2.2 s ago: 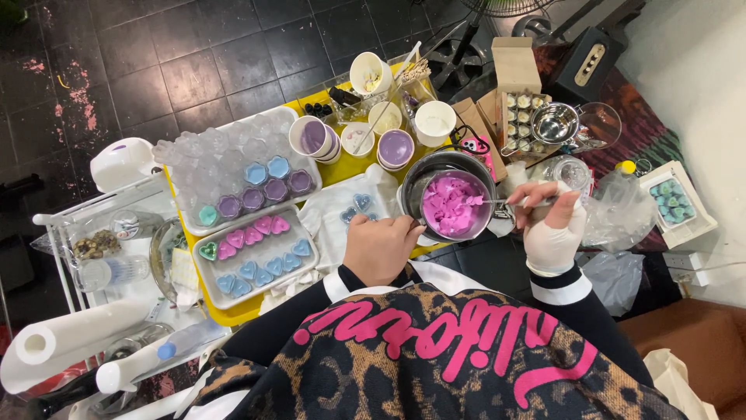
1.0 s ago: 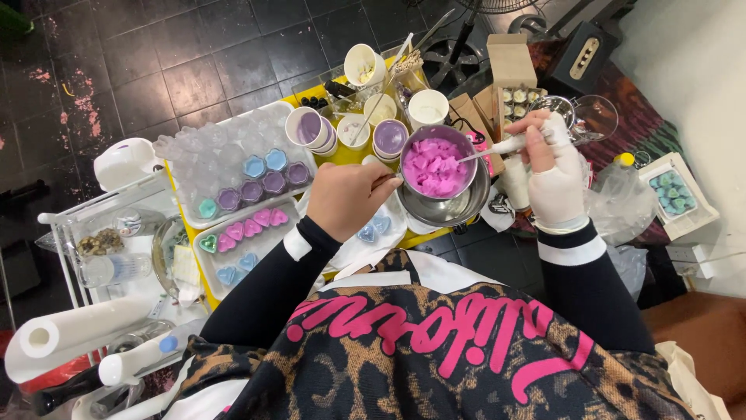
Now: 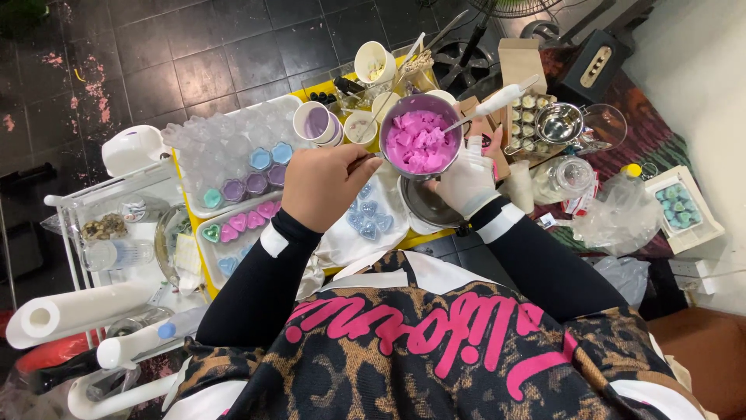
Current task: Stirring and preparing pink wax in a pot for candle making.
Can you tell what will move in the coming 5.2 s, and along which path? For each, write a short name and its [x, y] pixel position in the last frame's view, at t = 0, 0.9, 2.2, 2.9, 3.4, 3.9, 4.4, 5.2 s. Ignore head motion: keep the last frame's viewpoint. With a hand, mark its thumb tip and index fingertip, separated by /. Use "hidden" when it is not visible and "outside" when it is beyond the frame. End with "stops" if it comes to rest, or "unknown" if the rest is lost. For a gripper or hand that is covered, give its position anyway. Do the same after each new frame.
small metal pot of pink wax: [421, 136] [420, 138] [422, 148] [438, 164] [442, 179] [432, 165] [425, 151] [423, 150]
white-handled metal spatula: [480, 111] [480, 111] [478, 123] [493, 143] [498, 159] [485, 144] [478, 121] [476, 116]
left hand: [379, 162]/[366, 165] [378, 164]/[365, 165] [385, 172]/[373, 172] [401, 187]/[390, 188] [406, 200]/[396, 201] [391, 180]/[383, 175] [382, 172]/[374, 168] [385, 177]/[378, 174]
right hand: [423, 184]/[432, 137] [424, 181]/[432, 144] [463, 197]/[473, 184] [456, 178]/[465, 167] [503, 169]/[514, 166] [491, 159]/[486, 157] [465, 164]/[449, 168] [466, 159]/[452, 168]

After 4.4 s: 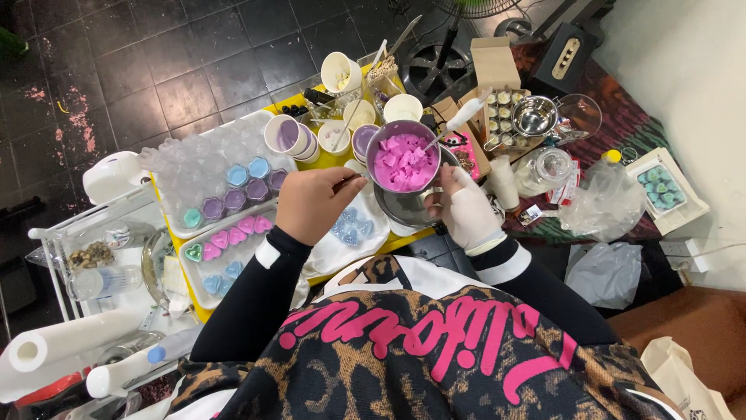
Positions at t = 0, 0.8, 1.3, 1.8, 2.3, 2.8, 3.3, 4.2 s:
white-handled metal spatula: [452, 125] [449, 121] [444, 123] [458, 136] [459, 135] [459, 133] [461, 140] [457, 134]
left hand: [363, 181]/[356, 177] [366, 185]/[359, 183] [362, 185]/[354, 184] [370, 191]/[364, 188] [371, 192]/[364, 190] [369, 194]/[361, 194] [371, 197]/[363, 197] [366, 193]/[358, 193]
right hand: [446, 167]/[431, 172] [447, 162]/[434, 172] [465, 159]/[451, 168] [430, 178]/[456, 159] [466, 169]/[467, 156] [454, 168]/[436, 166] [453, 165]/[437, 168] [453, 166]/[439, 159]

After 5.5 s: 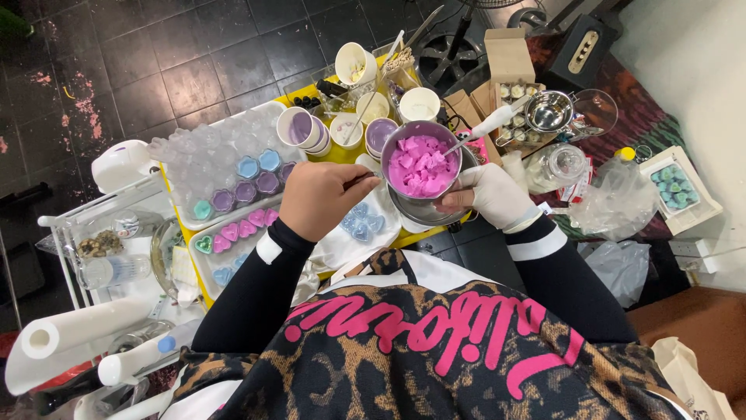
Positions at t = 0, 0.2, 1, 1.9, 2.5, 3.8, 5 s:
small metal pot of pink wax: [421, 161] [419, 160] [419, 169] [417, 173] [419, 179] [273, 169] [253, 199]
white-handled metal spatula: [479, 129] [478, 129] [474, 142] [475, 150] [477, 162] [312, 121] [281, 149]
left hand: [377, 182]/[369, 179] [376, 182]/[367, 181] [381, 191]/[372, 190] [378, 195]/[370, 195] [377, 200]/[370, 199] [247, 214]/[240, 215] [231, 241]/[226, 241]
right hand: [443, 203]/[437, 194] [441, 203]/[437, 198] [444, 184]/[447, 174] [457, 198]/[465, 170] [444, 218]/[443, 198] [358, 144]/[361, 138] [307, 141]/[306, 120]

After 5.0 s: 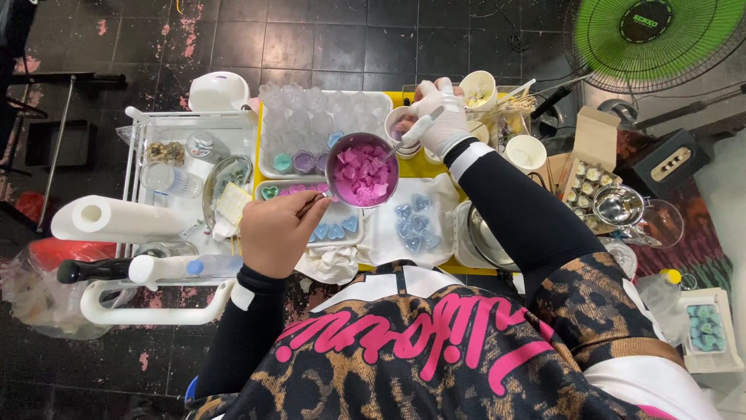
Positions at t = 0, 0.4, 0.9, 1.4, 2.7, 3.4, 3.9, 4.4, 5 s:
small metal pot of pink wax: [361, 170] [366, 170] [371, 172] [394, 169] [517, 193] [528, 214] [526, 214] [499, 180] [398, 166]
white-handled metal spatula: [409, 136] [415, 139] [421, 139] [446, 141] [587, 184] [597, 208] [595, 204] [565, 176] [451, 139]
left hand: [327, 199]/[319, 197] [331, 200]/[325, 197] [334, 202]/[328, 197] [353, 195]/[345, 189] [467, 204]/[456, 194] [479, 219]/[466, 214] [476, 220]/[460, 218] [449, 196]/[439, 188] [356, 200]/[348, 194]
right hand: [404, 137]/[411, 117] [403, 132]/[410, 119] [413, 133]/[417, 123] [427, 117]/[430, 114] [557, 229]/[509, 216] [537, 240]/[519, 230] [534, 237]/[514, 231] [545, 231]/[508, 241] [437, 128]/[440, 127]

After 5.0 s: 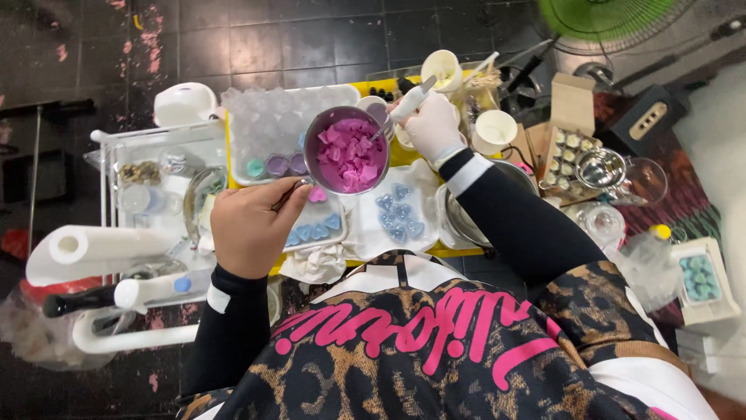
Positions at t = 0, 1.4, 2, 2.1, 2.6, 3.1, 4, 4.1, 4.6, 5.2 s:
small metal pot of pink wax: [346, 150] [367, 168] [372, 178] [370, 177] [367, 180] [361, 180] [314, 180] [318, 180] [321, 179] [328, 172]
white-handled metal spatula: [394, 115] [424, 148] [425, 167] [424, 163] [419, 170] [413, 164] [358, 158] [363, 158] [367, 158] [379, 154]
left hand: [308, 189]/[300, 185] [328, 200]/[319, 194] [334, 208]/[324, 210] [333, 208]/[323, 208] [330, 209]/[319, 213] [327, 210]/[318, 210] [283, 215]/[278, 210] [286, 214]/[282, 211] [287, 213]/[282, 209] [293, 209]/[287, 201]
right hand: [391, 109]/[395, 108] [412, 155]/[388, 152] [409, 162]/[401, 174] [409, 160]/[404, 177] [405, 172]/[399, 173] [396, 163]/[394, 178] [389, 125]/[389, 122] [391, 134]/[394, 128] [392, 125]/[393, 115] [384, 161]/[342, 169]

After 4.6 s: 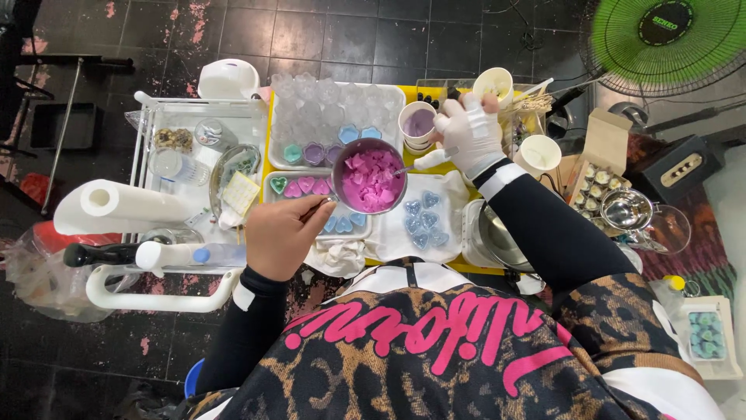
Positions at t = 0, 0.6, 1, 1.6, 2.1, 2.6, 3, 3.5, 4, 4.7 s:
small metal pot of pink wax: [369, 176] [380, 171] [381, 174] [387, 178] [383, 178] [353, 174] [341, 173] [345, 175] [349, 180] [346, 184]
white-handled metal spatula: [420, 165] [435, 163] [436, 173] [440, 182] [436, 184] [405, 180] [372, 199] [333, 222] [330, 221] [329, 230]
left hand: [330, 204]/[325, 198] [339, 201]/[333, 192] [340, 204]/[334, 196] [347, 205]/[338, 197] [342, 207]/[334, 199] [314, 206]/[308, 199] [303, 206]/[298, 200] [308, 205]/[303, 200] [312, 209]/[307, 203] [310, 218]/[302, 211]
right hand: [438, 135]/[442, 126] [436, 171]/[386, 169] [429, 182]/[392, 178] [432, 182]/[421, 163] [428, 179]/[412, 170] [421, 125]/[429, 120] [433, 139]/[427, 130] [426, 132]/[430, 121] [434, 123]/[440, 103] [443, 157]/[437, 173]

